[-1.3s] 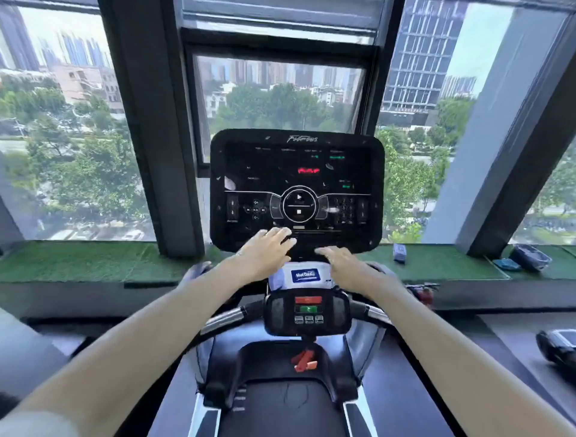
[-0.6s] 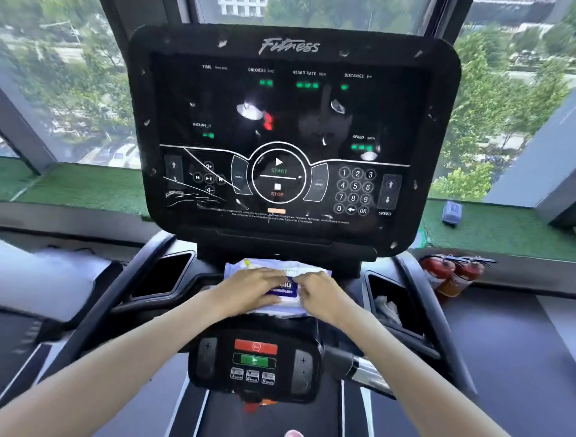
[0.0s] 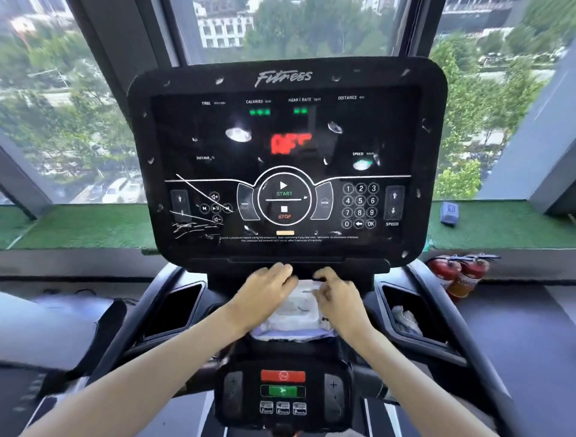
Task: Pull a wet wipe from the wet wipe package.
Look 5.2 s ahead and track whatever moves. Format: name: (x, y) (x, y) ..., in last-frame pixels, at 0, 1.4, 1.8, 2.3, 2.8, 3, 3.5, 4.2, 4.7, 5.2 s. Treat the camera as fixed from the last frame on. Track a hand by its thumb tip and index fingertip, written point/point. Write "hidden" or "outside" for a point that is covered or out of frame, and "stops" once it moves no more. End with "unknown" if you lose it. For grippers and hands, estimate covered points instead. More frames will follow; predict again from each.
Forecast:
wet wipe package with flip lid: (293, 314) (287, 314) (287, 314) (289, 317) (290, 316) (287, 317) (296, 320) (291, 327) stops
white wet wipe: hidden (289, 299) (289, 300) (298, 290) (306, 289) (304, 287) (309, 284) (314, 293) (307, 292) (323, 298)
left hand: (271, 291)/(285, 290) (286, 304)/(277, 303) (279, 298)/(288, 297) (287, 299)/(291, 287) (275, 294)/(286, 284) (271, 295)/(287, 286) (300, 311)/(284, 294) (297, 292)/(303, 260) (258, 287)/(266, 286) (245, 269)/(247, 271)
right hand: (316, 290)/(317, 277) (299, 297)/(294, 296) (307, 294)/(298, 296) (316, 266)/(315, 272) (332, 263)/(328, 268) (295, 286)/(309, 280) (312, 275)/(314, 274) (329, 266)/(327, 274) (335, 259)/(330, 267) (344, 277)/(326, 276)

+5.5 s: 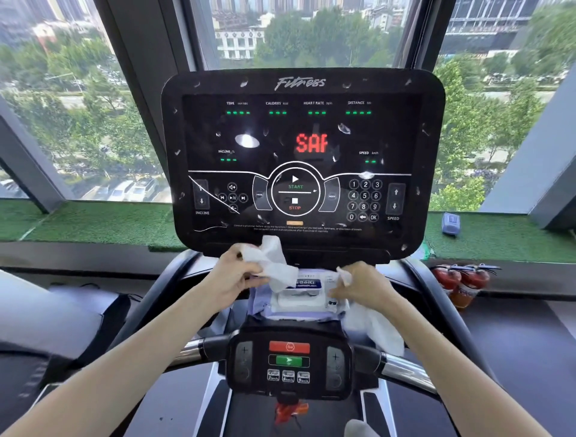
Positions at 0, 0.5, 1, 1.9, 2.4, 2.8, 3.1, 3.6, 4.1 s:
white wet wipe: (371, 323) (356, 326) (354, 330) (348, 332) (346, 315) (347, 316) (341, 308) (345, 314) (350, 313)
white wet wipe: (271, 263) (320, 277) (304, 294) (298, 292) (303, 290) hidden hidden hidden hidden
left hand: (261, 270)/(261, 253) (295, 291)/(320, 277) (276, 299)/(297, 294) (277, 305)/(300, 291) (288, 295)/(303, 291) (285, 306)/(285, 309) (303, 293)/(303, 288) (300, 296)/(315, 289) (283, 301)/(303, 294)
right hand: (328, 293)/(346, 290) (326, 289)/(325, 287) (316, 296)/(313, 272) (305, 273)/(310, 274) (304, 261)/(313, 267) (304, 261)/(316, 271) (306, 262)/(321, 269) (308, 264)/(323, 271) (309, 264)/(318, 271)

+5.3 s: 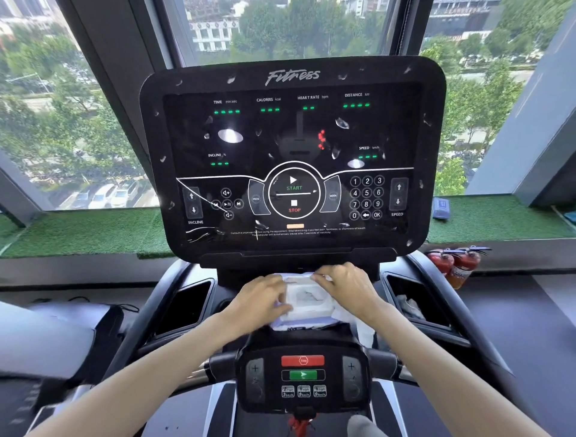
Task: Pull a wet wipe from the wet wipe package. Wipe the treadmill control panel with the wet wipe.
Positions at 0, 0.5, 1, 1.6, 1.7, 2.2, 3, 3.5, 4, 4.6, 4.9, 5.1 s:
white wet wipe: (360, 327) (359, 334) (334, 287) (305, 219) (306, 220) (279, 203) (271, 198) (273, 168) (272, 166) (289, 178) (276, 170) (265, 194)
left hand: (292, 304)/(281, 299) (283, 312)/(304, 302) (315, 303)/(323, 284) (284, 227)/(284, 216) (272, 232)/(278, 220) (225, 216)/(239, 210) (256, 171)/(251, 146) (241, 145)/(242, 142) (235, 149)/(236, 151) (289, 154)/(291, 154) (276, 164)/(281, 146) (242, 176)/(262, 169)
right hand: (312, 273)/(314, 274) (313, 300)/(320, 281) (307, 268)/(308, 259) (318, 188)/(324, 194) (320, 174)/(322, 185) (299, 155)/(295, 165) (317, 167)/(285, 187) (297, 164)/(299, 150) (298, 154)/(301, 148) (333, 132)/(294, 172) (294, 170)/(290, 154) (279, 189)/(268, 167)

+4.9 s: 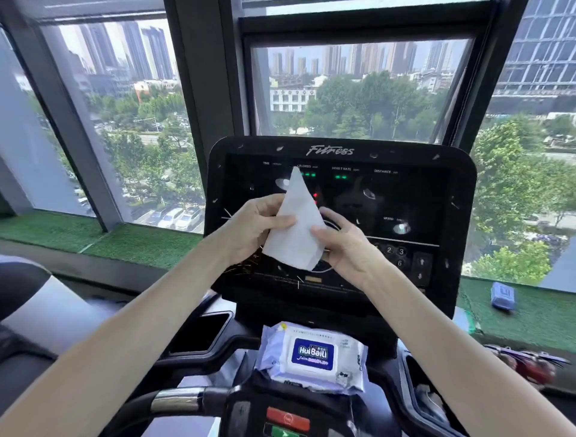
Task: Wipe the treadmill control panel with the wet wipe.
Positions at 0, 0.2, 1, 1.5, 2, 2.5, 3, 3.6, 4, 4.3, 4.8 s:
white wet wipe: (296, 225) (282, 244) (212, 223) (189, 161) (219, 150) (219, 148) (221, 174) (220, 187) (213, 183) (212, 185) (218, 221)
left hand: (296, 221)/(304, 207) (266, 226)/(281, 224) (212, 210)/(213, 204) (189, 167)/(191, 168) (211, 157)/(220, 154) (212, 153)/(220, 151) (214, 174)/(219, 174) (210, 188)/(218, 186) (205, 186)/(213, 185) (206, 189)/(212, 189) (209, 217)/(219, 218)
right hand: (310, 229)/(313, 213) (296, 242)/(290, 222) (218, 205)/(213, 213) (228, 195)/(227, 183) (245, 218)/(239, 183) (249, 215)/(241, 183) (247, 210)/(240, 184) (254, 217)/(241, 186) (254, 217)/(241, 185) (255, 213)/(240, 184) (237, 220)/(230, 191)

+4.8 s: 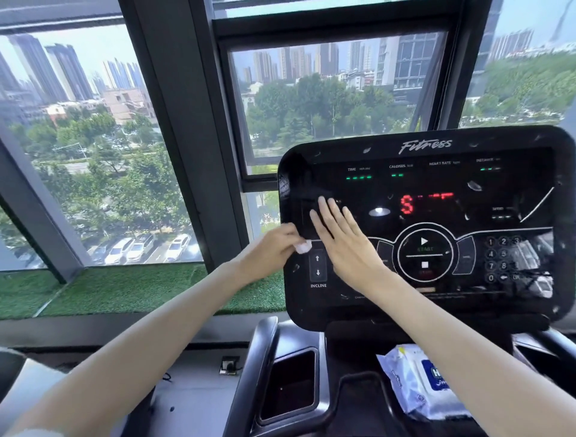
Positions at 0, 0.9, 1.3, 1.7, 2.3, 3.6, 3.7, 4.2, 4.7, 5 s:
white wet wipe: (303, 246) (293, 241) (303, 294) (301, 269) (305, 300) (324, 319) (308, 304) (291, 251) (299, 148) (296, 147)
left hand: (292, 243)/(302, 242) (283, 248)/(292, 245) (285, 290)/(302, 292) (282, 270)/(297, 269) (298, 299)/(303, 295) (316, 332)/(325, 319) (301, 313)/(307, 303) (290, 264)/(291, 253) (302, 159)/(305, 146) (298, 160)/(304, 152)
right hand: (340, 241)/(319, 209) (345, 263)/(323, 224) (345, 260)/(322, 222) (347, 265)/(324, 227) (346, 259)/(321, 222) (353, 353)/(337, 319) (351, 354)/(335, 319) (346, 312)/(336, 276) (385, 225)/(375, 179) (386, 228)/(375, 181)

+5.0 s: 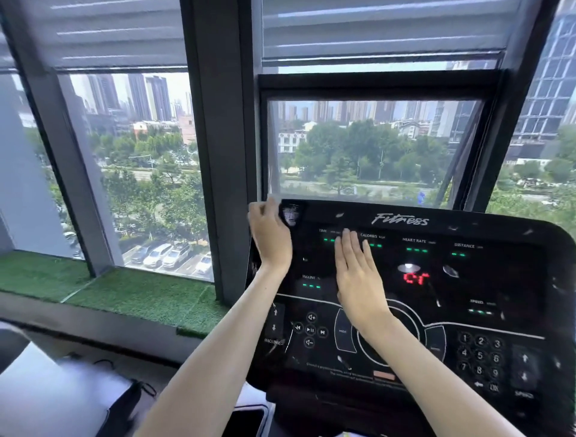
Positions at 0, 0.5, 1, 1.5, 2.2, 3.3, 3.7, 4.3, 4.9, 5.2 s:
white wet wipe: (273, 201) (272, 198) (317, 202) (305, 194) (321, 197) (382, 212) (395, 215) (416, 219) (409, 206) (410, 205)
left hand: (271, 214)/(280, 206) (265, 210)/(275, 207) (308, 214)/(317, 200) (302, 200)/(307, 196) (320, 209)/(326, 201) (369, 223)/(383, 209) (391, 219)/(398, 210) (402, 230)/(414, 211) (410, 217)/(416, 204) (411, 216)/(413, 206)
right hand: (353, 295)/(348, 245) (354, 294)/(347, 245) (356, 295)/(345, 245) (388, 275)/(374, 223) (397, 278)/(383, 230) (431, 285)/(417, 233) (431, 286)/(415, 239) (469, 295)/(464, 241) (478, 307)/(466, 252) (486, 304)/(469, 252)

